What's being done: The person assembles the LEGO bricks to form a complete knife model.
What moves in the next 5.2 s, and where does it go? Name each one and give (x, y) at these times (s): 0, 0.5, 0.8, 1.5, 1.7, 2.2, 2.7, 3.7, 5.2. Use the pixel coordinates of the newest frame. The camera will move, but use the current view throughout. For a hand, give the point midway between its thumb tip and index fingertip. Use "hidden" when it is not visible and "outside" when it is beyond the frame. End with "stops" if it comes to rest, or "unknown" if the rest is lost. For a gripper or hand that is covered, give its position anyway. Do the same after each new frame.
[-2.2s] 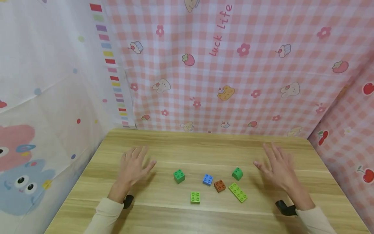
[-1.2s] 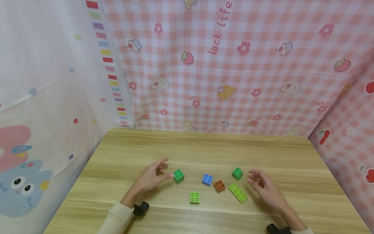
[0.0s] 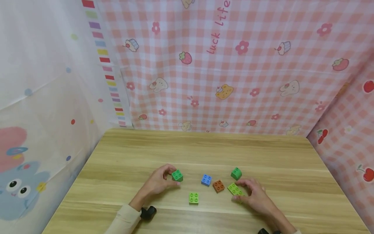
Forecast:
long lime green brick: (237, 192) (236, 192) (237, 191) (236, 179) (233, 175) (222, 164) (211, 163) (186, 164) (176, 174)
right hand: (231, 187) (230, 188) (231, 188) (230, 177) (227, 172) (217, 163) (206, 162) (183, 163) (174, 172)

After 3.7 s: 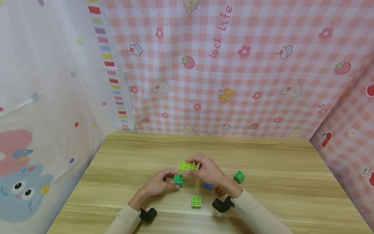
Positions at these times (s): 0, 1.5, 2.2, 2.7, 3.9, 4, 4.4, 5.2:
long lime green brick: (188, 166) (179, 177) stops
right hand: (185, 165) (176, 175) (176, 175) (176, 176) (177, 176) (177, 176) (176, 176) (183, 170)

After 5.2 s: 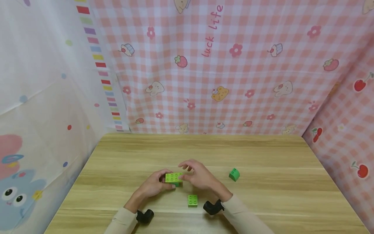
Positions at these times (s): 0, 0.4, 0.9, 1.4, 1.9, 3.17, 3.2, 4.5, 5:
brown square brick: (218, 187) (218, 187) (218, 187) (218, 187) (217, 188) (216, 187) (216, 187) (205, 173) (196, 167)
right hand: (179, 169) (193, 167) (208, 173) (215, 182) (215, 184) (213, 185) (213, 185) (201, 171) (193, 165)

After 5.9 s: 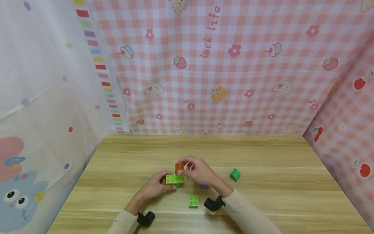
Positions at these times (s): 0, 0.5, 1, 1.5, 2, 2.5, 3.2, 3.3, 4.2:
brown square brick: (179, 168) (175, 173) (174, 175) stops
right hand: (177, 166) (173, 172) (172, 173) stops

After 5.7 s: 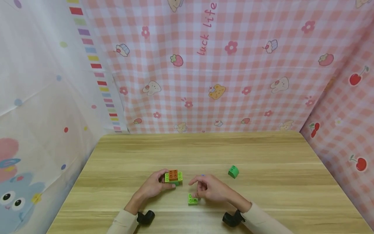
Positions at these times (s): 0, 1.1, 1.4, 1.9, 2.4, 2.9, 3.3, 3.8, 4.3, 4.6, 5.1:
lime green square brick: (193, 200) (193, 199) (193, 199) (193, 198) (191, 196) (189, 188) (187, 177) (182, 167) (177, 162) (174, 163) (172, 169)
right hand: (190, 187) (191, 197) (191, 197) (191, 196) (190, 194) (187, 186) (187, 176) (181, 166) (177, 161) (174, 162) (171, 168)

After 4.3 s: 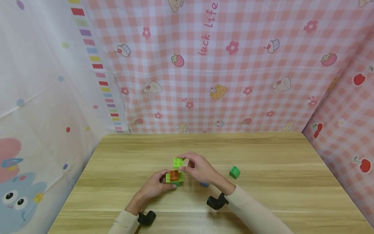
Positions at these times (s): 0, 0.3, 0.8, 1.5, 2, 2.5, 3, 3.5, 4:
lime green square brick: (178, 162) (175, 163) (173, 170) stops
right hand: (177, 161) (175, 162) (172, 169) stops

